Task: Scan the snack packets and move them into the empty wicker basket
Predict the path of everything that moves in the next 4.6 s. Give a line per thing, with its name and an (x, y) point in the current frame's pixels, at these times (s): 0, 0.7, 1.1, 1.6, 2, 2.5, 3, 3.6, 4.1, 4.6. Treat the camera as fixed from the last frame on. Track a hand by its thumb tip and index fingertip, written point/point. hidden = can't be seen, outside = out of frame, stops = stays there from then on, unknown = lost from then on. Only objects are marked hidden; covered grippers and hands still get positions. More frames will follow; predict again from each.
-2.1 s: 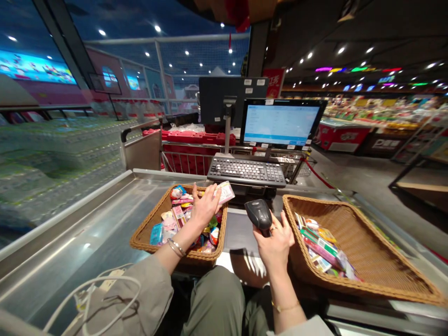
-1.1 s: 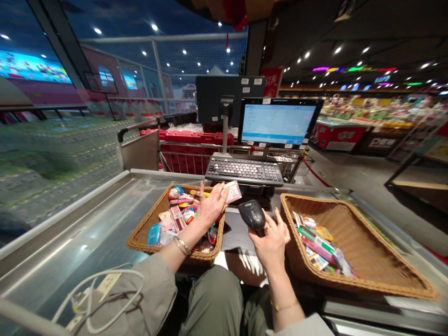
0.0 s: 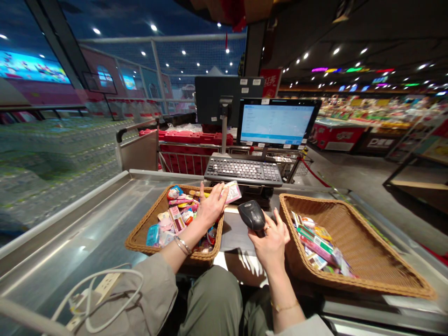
black handheld barcode scanner: (252, 217) (252, 217) (257, 217) (275, 217) (295, 220) (319, 226) (348, 236) (372, 245) (364, 241) (319, 226)
small pale pink snack box: (232, 192) (232, 191) (236, 192) (247, 194) (259, 195) (276, 200) (295, 210) (318, 217) (306, 236) (306, 236)
left hand: (226, 202)/(229, 190) (227, 201)/(230, 189) (231, 202)/(233, 189) (241, 203)/(243, 190) (253, 206)/(257, 191) (272, 211)/(276, 196) (287, 217)/(297, 207) (307, 226)/(318, 214) (302, 237)/(299, 208) (263, 229)/(258, 204)
right hand: (252, 228)/(253, 222) (252, 229)/(253, 222) (257, 228)/(258, 222) (273, 229)/(276, 223) (290, 229)/(296, 223) (310, 233)/(317, 233) (333, 240)/(344, 242) (352, 246)/(366, 251) (346, 244)/(354, 249) (305, 233)/(318, 232)

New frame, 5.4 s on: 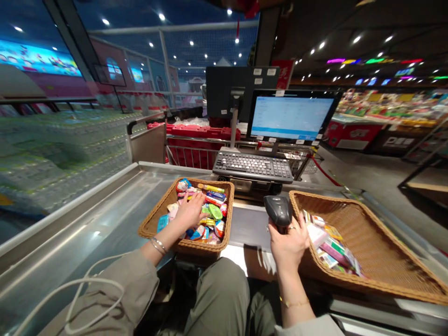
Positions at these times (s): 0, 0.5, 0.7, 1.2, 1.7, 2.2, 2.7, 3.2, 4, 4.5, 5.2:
black handheld barcode scanner: (278, 212) (273, 211) (273, 211) (275, 212) (276, 212) (278, 213) (281, 214) (286, 216) (286, 217) (281, 218) (280, 219)
egg-shaped candy pack: (197, 209) (197, 209) (197, 209) (197, 209) (190, 213) (206, 200) (229, 194) (247, 194) (257, 193) stops
left hand: (207, 213)/(205, 196) (203, 216)/(203, 202) (201, 219)/(201, 203) (197, 221)/(200, 202) (190, 218)/(190, 206) (208, 209)/(205, 194) (231, 204)/(227, 188) (249, 205)/(243, 187) (259, 202)/(254, 185) stops
right hand: (272, 220)/(276, 219) (267, 219)/(272, 217) (267, 219)/(272, 217) (269, 220)/(274, 218) (270, 221)/(274, 219) (272, 221)/(277, 219) (277, 224)/(281, 219) (283, 227)/(287, 219) (284, 229)/(287, 225) (281, 231)/(283, 223) (281, 232)/(282, 223)

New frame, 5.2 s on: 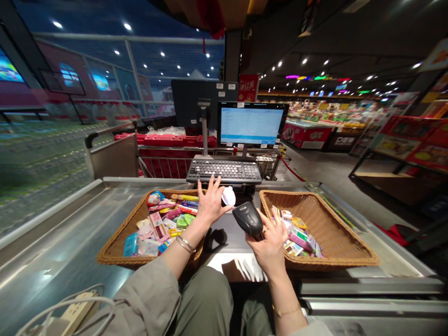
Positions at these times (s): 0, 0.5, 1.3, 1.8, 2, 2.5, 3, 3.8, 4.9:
black handheld barcode scanner: (248, 219) (247, 220) (276, 218) (299, 221) (306, 223) (321, 226) (335, 230) (344, 232) (265, 213)
egg-shaped candy pack: (228, 196) (228, 195) (244, 196) (259, 200) (265, 203) (277, 208) (286, 214) (287, 225) (308, 231)
left hand: (231, 204)/(227, 188) (232, 203)/(226, 187) (248, 206)/(242, 188) (265, 210)/(259, 192) (271, 213)/(266, 194) (280, 219)/(279, 199) (284, 223)/(290, 204) (294, 220)/(298, 206) (220, 215)/(218, 196)
right hand: (249, 231)/(250, 223) (250, 233)/(249, 223) (271, 228)/(279, 217) (291, 230)/(299, 227) (296, 230)/(306, 227) (309, 232)/(321, 232) (321, 234)/(331, 237) (328, 234)/(336, 240) (257, 222)/(267, 217)

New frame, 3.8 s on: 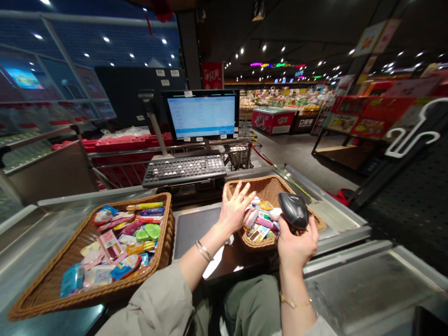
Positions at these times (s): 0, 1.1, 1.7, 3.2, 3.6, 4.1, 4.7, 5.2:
black handheld barcode scanner: (293, 211) (222, 209) (197, 213) (193, 213) (195, 212) (195, 212) (196, 213) (199, 214)
egg-shaped candy pack: (253, 213) (275, 213) stops
long dark pink snack box: (111, 245) (111, 245) (111, 245) (111, 245) (111, 245) (116, 247) (114, 238) (118, 226)
left hand: (253, 209)/(256, 193) (179, 220)/(173, 200) (133, 237)/(134, 217) (101, 239)/(120, 230) (110, 238)/(120, 236) (104, 244)/(116, 237) (108, 240)/(122, 225) (112, 231)/(117, 222)
right hand: (280, 216)/(288, 219) (213, 220)/(225, 212) (190, 224)/(199, 220) (187, 224)/(195, 219) (188, 223)/(196, 220) (188, 223)/(196, 220) (189, 223)/(198, 220) (192, 224)/(201, 220)

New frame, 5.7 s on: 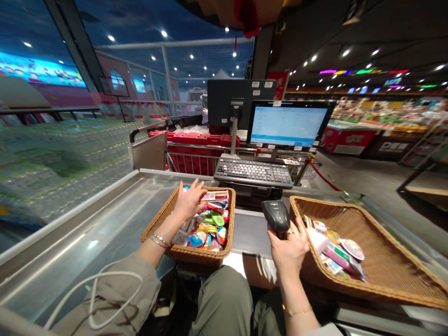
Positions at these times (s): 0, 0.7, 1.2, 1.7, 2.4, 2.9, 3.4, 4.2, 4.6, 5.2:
black handheld barcode scanner: (277, 217) (278, 218) (275, 218) (272, 219) (271, 221) (269, 222) (275, 221) (315, 225) (343, 234) (383, 249)
long dark pink snack box: (214, 196) (236, 198) (245, 199) (250, 199) (256, 199) (256, 199) (258, 198) (280, 201) (295, 208) (316, 220)
left hand: (203, 201)/(207, 194) (225, 201)/(228, 195) (234, 203)/(237, 195) unknown
right hand: (271, 225)/(276, 222) (273, 226)/(279, 221) (272, 228)/(276, 226) (270, 232)/(273, 226) (271, 232)/(272, 228) (268, 235)/(271, 227) (275, 232)/(276, 228) (307, 235)/(317, 228) (332, 240)/(345, 238) (365, 250)/(382, 255)

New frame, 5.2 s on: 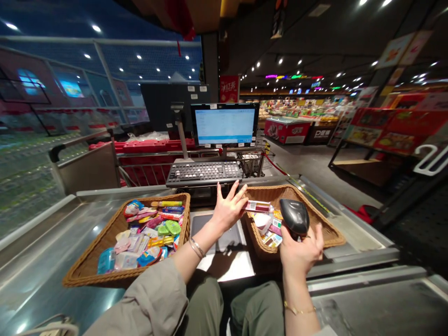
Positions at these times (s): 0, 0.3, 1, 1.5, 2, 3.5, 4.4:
black handheld barcode scanner: (294, 217) (306, 219) (307, 220) (273, 215) (242, 212) (214, 209) (212, 204)
long dark pink snack box: (258, 206) (268, 208) (270, 214) stops
left hand: (246, 208)/(248, 200) (256, 208)/(260, 200) (258, 208)/(257, 192) (234, 214)/(231, 196) (202, 216)/(198, 200) (168, 208)/(166, 207) (168, 211)/(167, 210)
right hand: (283, 222)/(295, 223) (292, 224)/(303, 227) (294, 223)/(304, 226) unknown

